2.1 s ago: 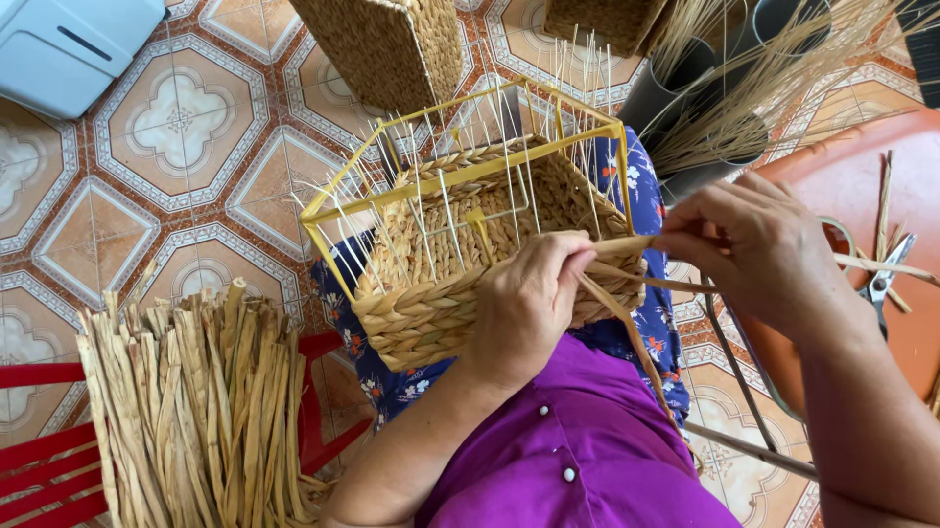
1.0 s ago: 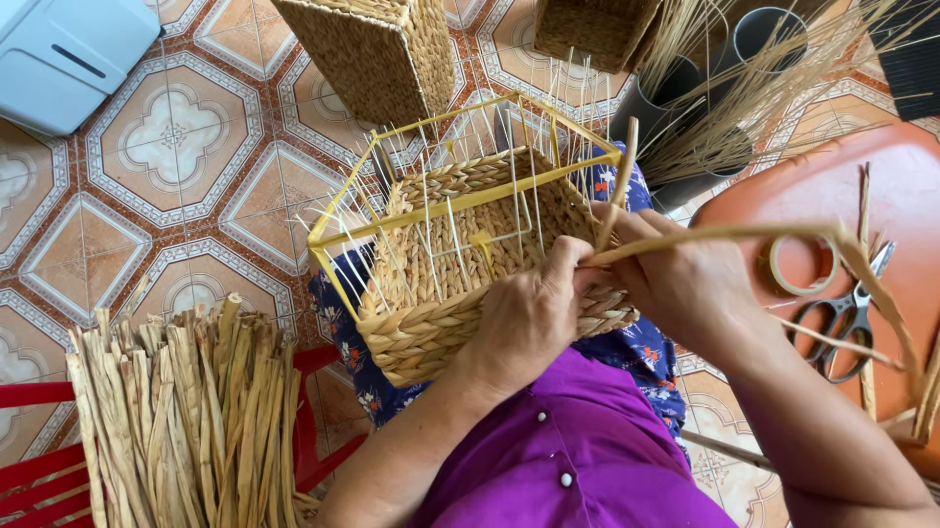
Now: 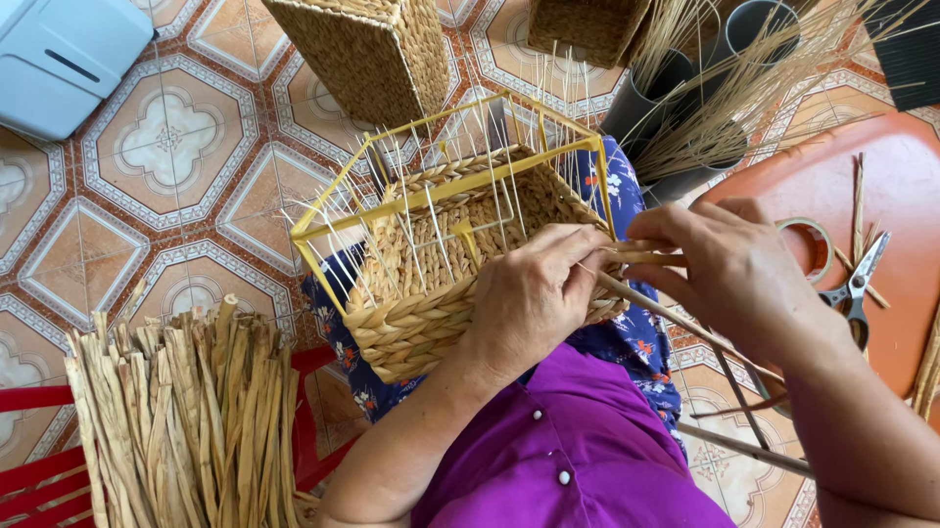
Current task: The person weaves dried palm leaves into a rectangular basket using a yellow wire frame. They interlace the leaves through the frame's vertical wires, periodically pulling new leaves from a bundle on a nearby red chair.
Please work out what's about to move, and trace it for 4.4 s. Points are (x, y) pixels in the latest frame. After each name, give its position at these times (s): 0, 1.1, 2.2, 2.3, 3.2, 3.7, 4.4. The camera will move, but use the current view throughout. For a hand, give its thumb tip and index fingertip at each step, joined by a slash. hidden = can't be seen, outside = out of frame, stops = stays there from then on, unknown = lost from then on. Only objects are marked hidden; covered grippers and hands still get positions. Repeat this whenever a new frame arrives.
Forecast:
long dried palm leaf strand: (705, 337) (684, 271) (739, 323) (742, 325) (734, 309) (642, 254) (662, 168)
short dried palm leaf strand: (646, 255) (647, 260) (541, 156) (537, 155) (696, 267) (516, 254) (506, 283)
left hand: (603, 259)/(599, 246) (603, 270)/(604, 239) (600, 234)/(593, 234) (604, 236)/(597, 237) (646, 262)/(635, 227) (611, 241)/(612, 238) (594, 224)/(595, 209)
right hand: (628, 275)/(638, 231) (691, 272)/(693, 249) (621, 210)/(607, 172) (628, 207)/(620, 183) (800, 282)/(778, 274) (647, 259)/(635, 238) (613, 222)/(618, 207)

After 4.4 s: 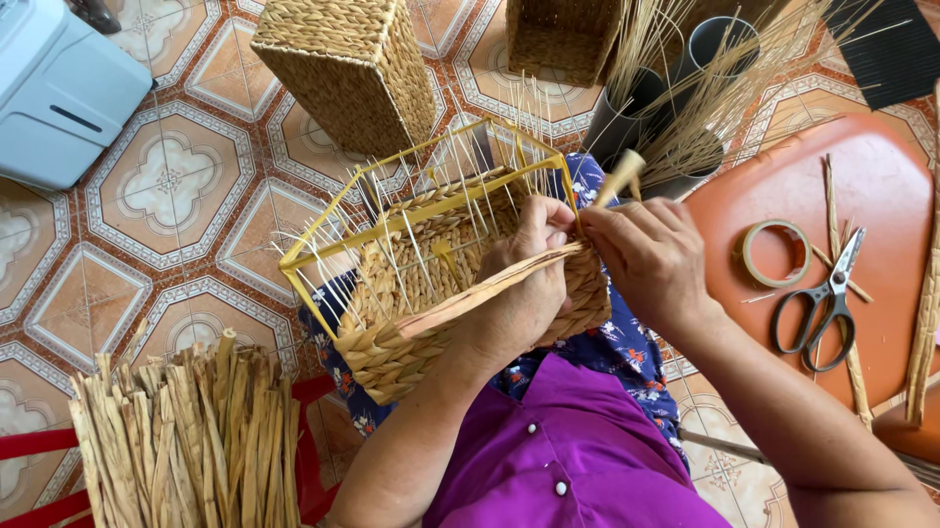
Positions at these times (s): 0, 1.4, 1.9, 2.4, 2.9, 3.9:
long dried palm leaf strand: (624, 173) (469, 304) (455, 392) (481, 402) (551, 381) (433, 415)
short dried palm leaf strand: (485, 290) (563, 327) (443, 273) (661, 145) (417, 304) (548, 269)
left hand: (564, 229)/(564, 215) (438, 399)/(455, 375) (392, 447)/(413, 437) (571, 247)/(560, 258) (513, 292)/(507, 263) (541, 264)/(545, 232)
right hand: (584, 227)/(587, 212) (589, 263)/(591, 230) (566, 258)/(557, 240) (597, 241)/(590, 231) (574, 250)/(581, 247) (564, 256)/(560, 242)

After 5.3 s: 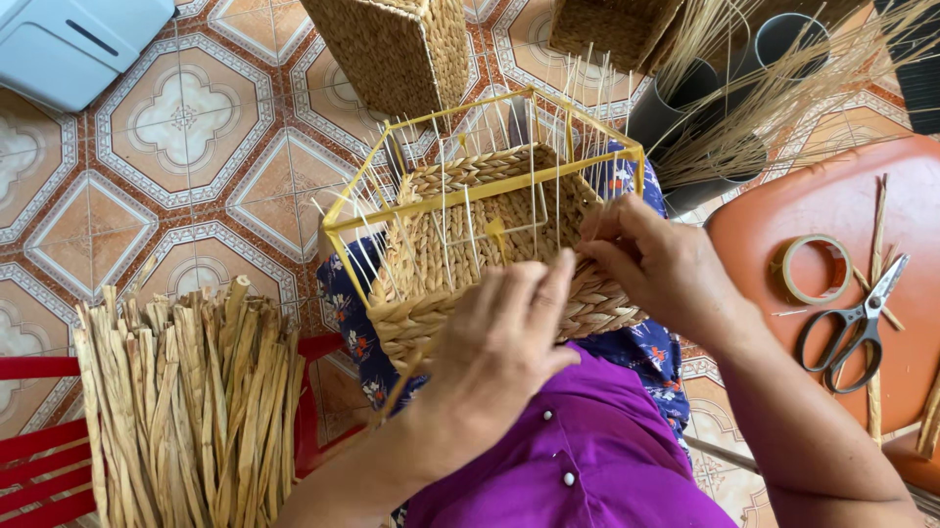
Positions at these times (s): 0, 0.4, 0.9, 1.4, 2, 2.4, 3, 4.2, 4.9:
long dried palm leaf strand: (399, 384) (413, 407) (430, 435) (444, 412) (433, 399) (477, 311) (596, 332) (338, 377) (479, 372)
short dried palm leaf strand: hidden (542, 266) (584, 198) (520, 301) (497, 294) (493, 273) (489, 244) (485, 230) hidden
left hand: (552, 329)/(551, 259) (529, 284)/(522, 257) (572, 256)/(563, 250) (481, 291)/(478, 286) (494, 306)/(507, 301) (520, 279)/(533, 238) (513, 331)/(468, 278) (490, 313)/(467, 293) (507, 259)/(505, 245)
right hand: (592, 246)/(598, 223) (569, 267)/(562, 246) (593, 244)/(591, 233) (568, 254)/(577, 244) (552, 285)/(542, 258) (552, 264)/(555, 247) (550, 269)/(540, 242) (524, 266)/(524, 241) (528, 284)/(518, 260)

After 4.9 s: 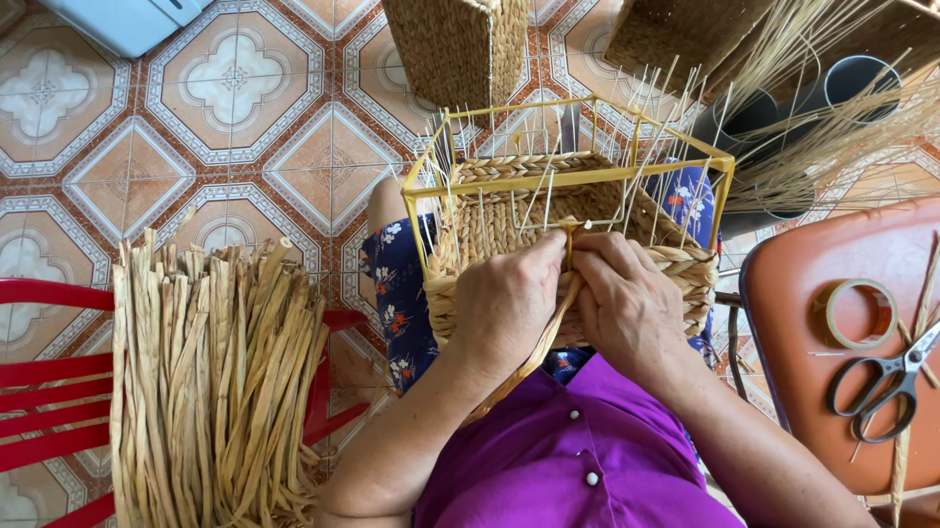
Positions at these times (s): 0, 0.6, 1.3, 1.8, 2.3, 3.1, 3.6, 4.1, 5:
woven basket with yellow wire frame: (567, 227) (558, 223) (553, 223) (550, 223) (534, 227) (575, 215) (577, 214) (578, 216) (567, 217)
long dried palm leaf strand: (536, 355) (515, 373) (515, 373) (515, 373) (515, 373) (546, 366) (545, 362) (559, 377) (518, 265)
dried palm leaf strand with wide end: hidden hidden (193, 363) (182, 341) (272, 317) (412, 320) (406, 309) (408, 313) (340, 361)
left hand: (564, 254)/(564, 240) (510, 298)/(518, 301) (199, 339)/(194, 337) (177, 314)/(176, 312) (408, 313)/(421, 289) (568, 295)/(563, 271) (566, 258)/(550, 259) (577, 271)/(562, 258) (535, 310)/(514, 273)
right hand: (581, 281)/(576, 256) (627, 273)/(625, 255) unknown

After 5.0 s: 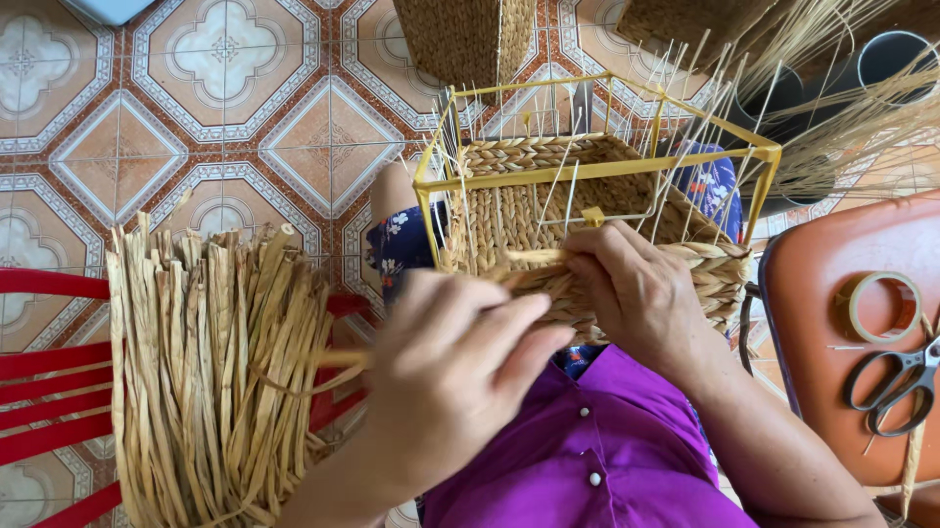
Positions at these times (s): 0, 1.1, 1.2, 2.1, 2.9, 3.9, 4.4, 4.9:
woven basket with yellow wire frame: (590, 208) (575, 221) (570, 224) (553, 217) (582, 218) (590, 213) (588, 213) (581, 222)
long dried palm leaf strand: (532, 257) (486, 345) (480, 356) (478, 346) (478, 346) (562, 306) (375, 416) hidden
dried palm leaf strand with wide end: (345, 356) (471, 280) (456, 288) (465, 282) (465, 282) (416, 291) (433, 278) (511, 275)
long tapered dried palm leaf strand: hidden hidden hidden (129, 288) (331, 306) (370, 323) (373, 343) (301, 359)
left hand: (557, 311)/(535, 271) (468, 287)/(461, 283) (441, 298)/(443, 292) (128, 282)/(124, 282) (556, 382)/(559, 323) (569, 282)/(557, 262) (561, 344)/(553, 264) (488, 294)/(481, 270)
right hand: (574, 259)/(575, 245) (570, 254)/(574, 245) (572, 252)/(575, 245) (674, 269)/(662, 273) (572, 367)/(582, 352) (596, 316)/(607, 304) (577, 240)/(590, 232) (534, 281)/(534, 261)

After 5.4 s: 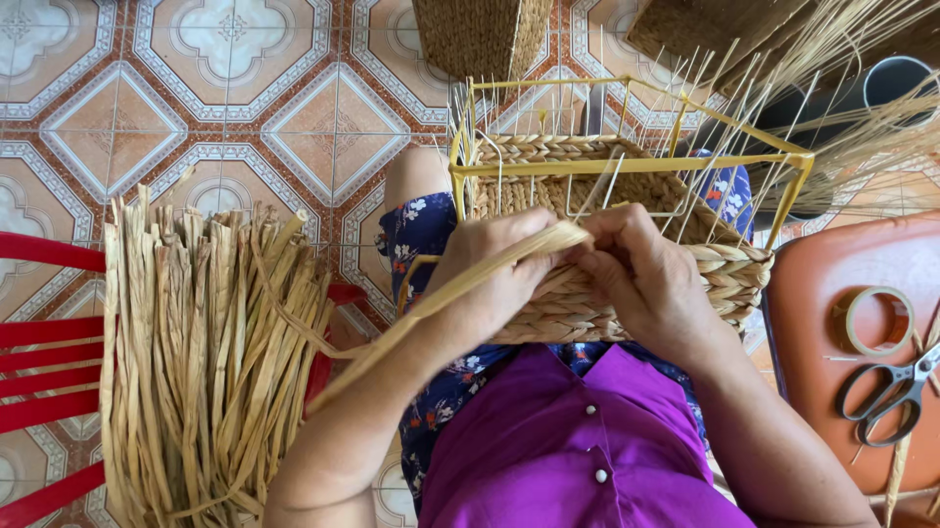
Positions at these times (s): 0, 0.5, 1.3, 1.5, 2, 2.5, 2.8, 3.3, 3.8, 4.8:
woven basket with yellow wire frame: (609, 213) (608, 212) (601, 208) (601, 215) (608, 215) (604, 210) (604, 212) (603, 211) (606, 212) (588, 216)
dried palm leaf strand with wide end: (423, 260) (503, 260) (430, 274) (490, 277) (512, 307) (477, 363) (471, 360) (471, 360) (494, 297) (361, 286)
long tapered dried palm leaf strand: (352, 352) (357, 364) (350, 369) (307, 331) (328, 299) (327, 292) (429, 287) (450, 284) (356, 339) (295, 188)
left hand: (554, 247)/(559, 229) (521, 311)/(485, 239) (505, 295)/(513, 261) (486, 300)/(489, 269) (522, 251)/(522, 225) (504, 282)/(484, 246) (470, 278)/(443, 268) (459, 272)/(444, 264) (494, 308)/(472, 292) (497, 319)/(472, 292)
right hand: (586, 254)/(589, 231) (558, 250)/(554, 237) (591, 239)/(593, 224) (534, 297)/(529, 256) (548, 258)/(546, 235) (529, 266)/(532, 253) (526, 252)/(544, 239) (517, 219)/(527, 210) (531, 292)/(517, 238) (508, 253)/(511, 236)

